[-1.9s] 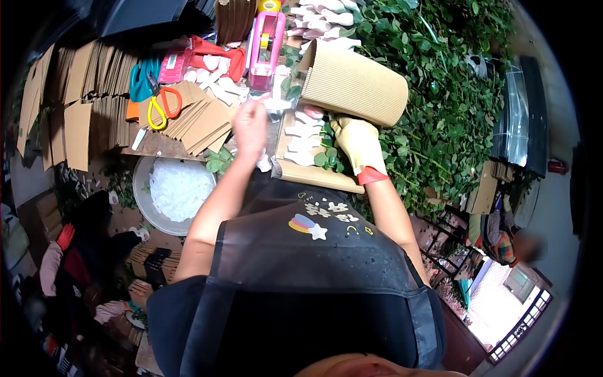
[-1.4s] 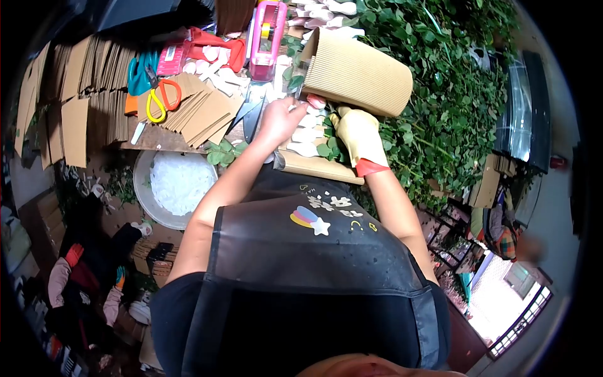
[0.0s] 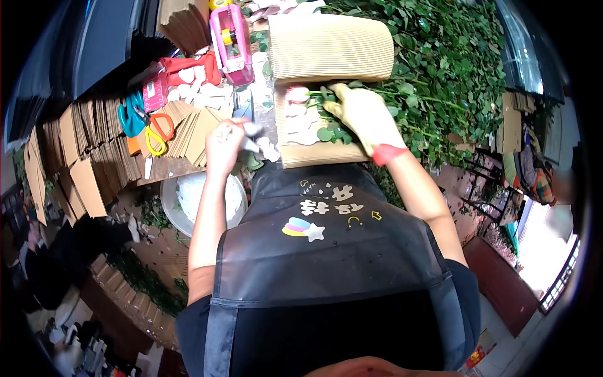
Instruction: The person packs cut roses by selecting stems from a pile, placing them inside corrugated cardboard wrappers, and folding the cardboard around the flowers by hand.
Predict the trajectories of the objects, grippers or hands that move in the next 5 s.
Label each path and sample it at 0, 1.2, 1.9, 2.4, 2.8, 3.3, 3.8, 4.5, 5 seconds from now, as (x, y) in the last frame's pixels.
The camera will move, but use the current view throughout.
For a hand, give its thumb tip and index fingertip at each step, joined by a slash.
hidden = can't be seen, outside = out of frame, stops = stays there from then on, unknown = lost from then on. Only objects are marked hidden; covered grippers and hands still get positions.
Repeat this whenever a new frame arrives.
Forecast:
bunch of white foam bud sleeves: (248, 135) (278, 149) (268, 168) (240, 170) hidden hidden hidden hidden hidden
left hand: (240, 125)/(241, 135) (279, 124)/(277, 134) (298, 139)/(287, 145) (236, 154)/(237, 162) (289, 136)/(262, 109) (303, 145)/(286, 104) (306, 133)/(290, 105) (304, 117)/(294, 107) (306, 112)/(287, 92)
right hand: (331, 104)/(336, 93) (320, 118)/(320, 114) (324, 135)/(322, 131) (323, 134)/(321, 134) (320, 136)/(316, 136) (318, 127)/(318, 125) (311, 116)/(318, 111) (311, 106)/(316, 96) (310, 108)/(313, 102)

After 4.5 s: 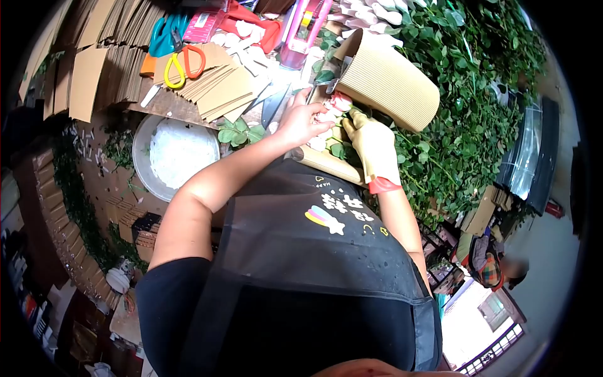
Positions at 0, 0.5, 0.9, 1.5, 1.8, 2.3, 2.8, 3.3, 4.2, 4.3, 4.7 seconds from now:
pink-tipped rose with leafy stem: (351, 107) (348, 106) (350, 106) (485, 248) hidden hidden hidden hidden hidden hidden hidden
pale rose with leafy stem: hidden hidden hidden hidden hidden hidden (413, 76) (484, 98) (401, 134) (386, 126) (354, 114)
left hand: (331, 126)/(324, 112) (335, 123)/(325, 96) (335, 117)/(325, 100) (325, 113)/(318, 100) (328, 114)/(326, 98) (332, 117)/(331, 106) (330, 116)/(329, 106) (333, 117)/(330, 105) (330, 115)/(328, 102) (330, 115)/(324, 102) (332, 115)/(331, 103)
right hand: (346, 121)/(352, 114) (342, 121)/(347, 118) (352, 114)/(359, 114) (484, 256)/(485, 255) (471, 140)/(469, 129) (464, 107)/(460, 104) (424, 104)/(425, 99) (505, 139)/(506, 124) (443, 160)/(445, 148) (418, 154)/(422, 138) (360, 125)/(364, 124)

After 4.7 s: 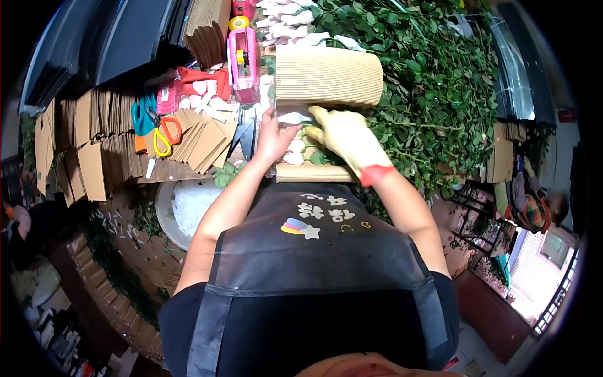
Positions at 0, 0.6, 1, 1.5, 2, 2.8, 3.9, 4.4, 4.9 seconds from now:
large brown paper sheet: hidden hidden hidden hidden hidden hidden (324, 176) (320, 153) (334, 130)
left hand: (299, 128)/(296, 117) (296, 127)/(289, 118) (287, 115)/(280, 115) (284, 113)/(279, 117) (282, 111)/(285, 126) (299, 126)/(299, 112) (271, 129)/(272, 122) (313, 159)/(326, 127) (315, 148)/(329, 125)
right hand: (315, 126)/(322, 123) (321, 120)/(322, 118) (322, 123)/(321, 116) (322, 124)/(321, 118) (322, 128)/(319, 116) (321, 122)/(319, 116) (336, 146)/(337, 124) (329, 182)/(320, 160) (238, 160)/(230, 139)

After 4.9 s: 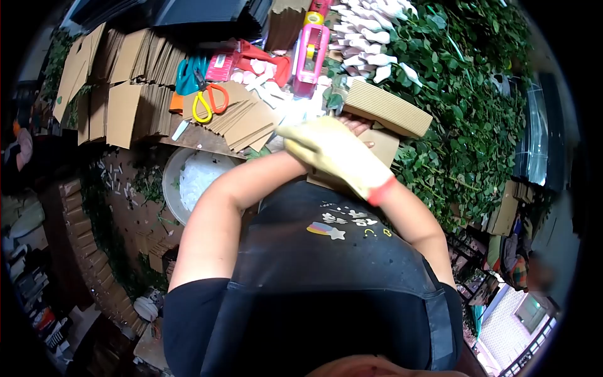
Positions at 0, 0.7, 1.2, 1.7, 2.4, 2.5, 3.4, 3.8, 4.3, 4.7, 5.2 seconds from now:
large brown paper sheet: (377, 148) (341, 167) (360, 170) (380, 142) stops
small cardboard square: (250, 121) (304, 106) (338, 120) (362, 143) (355, 144) (356, 148) (375, 134) stops
pale rose with leafy stem: hidden hidden hidden hidden hidden hidden (435, 105) (428, 165) (384, 177) stops
pale rose with leafy stem: hidden hidden hidden hidden hidden hidden hidden hidden hidden (470, 121) (483, 131)
left hand: (357, 159)/(375, 142) (361, 161)/(374, 142) (352, 171)/(369, 144) (362, 159)/(375, 140) (339, 155)/(346, 151) (337, 153)/(342, 150) (342, 159)/(348, 151) (344, 173)/(355, 126) (339, 171)/(346, 160) (342, 172)/(347, 162) (340, 171)/(347, 156)
right hand: (293, 149)/(289, 126) (331, 130)/(323, 104) (366, 144)/(368, 127) (375, 164)/(373, 166) (358, 161)/(360, 169) (359, 163)/(366, 166) (448, 117)/(448, 113) (452, 175)/(447, 176) (459, 115)/(461, 106) (483, 140)/(479, 130) (503, 176)/(505, 155)

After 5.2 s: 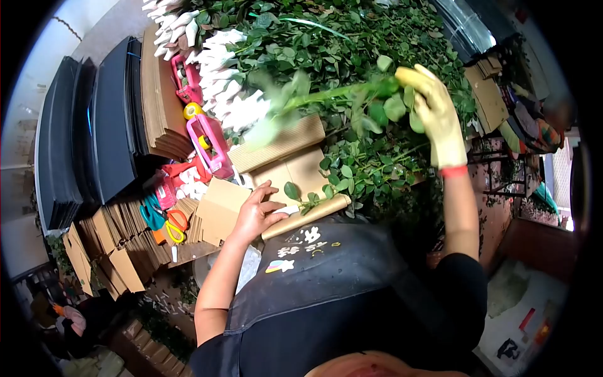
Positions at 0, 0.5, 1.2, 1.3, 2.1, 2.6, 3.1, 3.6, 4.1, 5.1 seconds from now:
pale rose with leafy stem: (339, 93) (312, 190) stops
pale rose with leafy stem: hidden hidden (325, 169) (319, 168) (307, 178) stops
pale rose with leafy stem: hidden hidden hidden hidden (303, 101) (325, 104) (303, 168) stops
pink rose with leafy stem: hidden hidden hidden hidden hidden hidden hidden (305, 84) (324, 59) (284, 162)
white foam bud sleeve: hidden hidden hidden hidden hidden hidden hidden hidden (267, 41) (267, 168)
left hand: (285, 217)/(282, 201) (280, 214)/(282, 196) (279, 206)/(272, 181) (280, 204)/(267, 173) (279, 199)/(276, 185) (277, 193)/(277, 188) (277, 193)/(272, 179) (275, 187)/(273, 179) (273, 185)/(269, 175) (275, 180)/(264, 173)
right hand: (427, 95)/(404, 75) (387, 140)/(374, 134) (369, 147)/(353, 140) (354, 152)/(343, 149) (329, 100)/(325, 95) (382, 101)/(369, 92) (354, 153)/(345, 141) (329, 87)/(329, 88) (358, 76)/(349, 68) (286, 170)/(295, 166)

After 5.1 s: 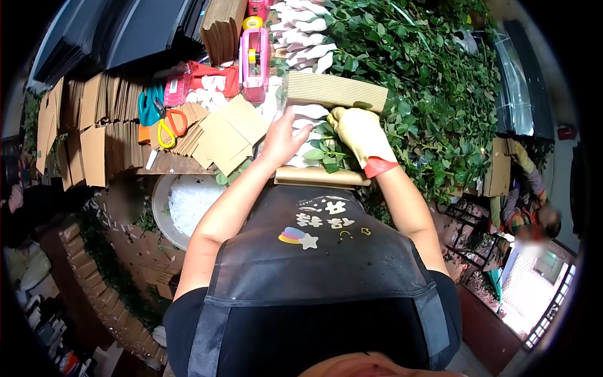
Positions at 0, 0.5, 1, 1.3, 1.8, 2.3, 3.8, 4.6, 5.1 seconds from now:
pale rose with leafy stem: (325, 161) (325, 161) (325, 161) (325, 161) (325, 161) (325, 161) (313, 160) (312, 158) (309, 163)
pale rose with leafy stem: (325, 148) (325, 148) (325, 148) (325, 148) (325, 148) (325, 148) (325, 148) (325, 148) (310, 153)
white foam bud sleeve: (308, 111) (259, 115) hidden hidden hidden hidden hidden hidden hidden
bunch of white foam bud sleeves: hidden hidden hidden (229, 115) (278, 133) (266, 156) (267, 175) hidden hidden
left hand: (310, 127)/(302, 114) (254, 113)/(264, 113) (298, 121)/(293, 127) (241, 107)/(241, 118) (295, 134)/(287, 138) (277, 151)/(268, 149) (261, 146)/(266, 148) (301, 167)/(287, 122) (302, 168)/(289, 121)
right hand: (331, 122)/(338, 123) (329, 120)/(333, 121) (325, 124)/(332, 121) (328, 124)/(334, 118) (324, 133)/(331, 120) (327, 151)/(334, 144) (325, 161)/(324, 162) (324, 158)/(328, 157) (315, 154)/(321, 151)

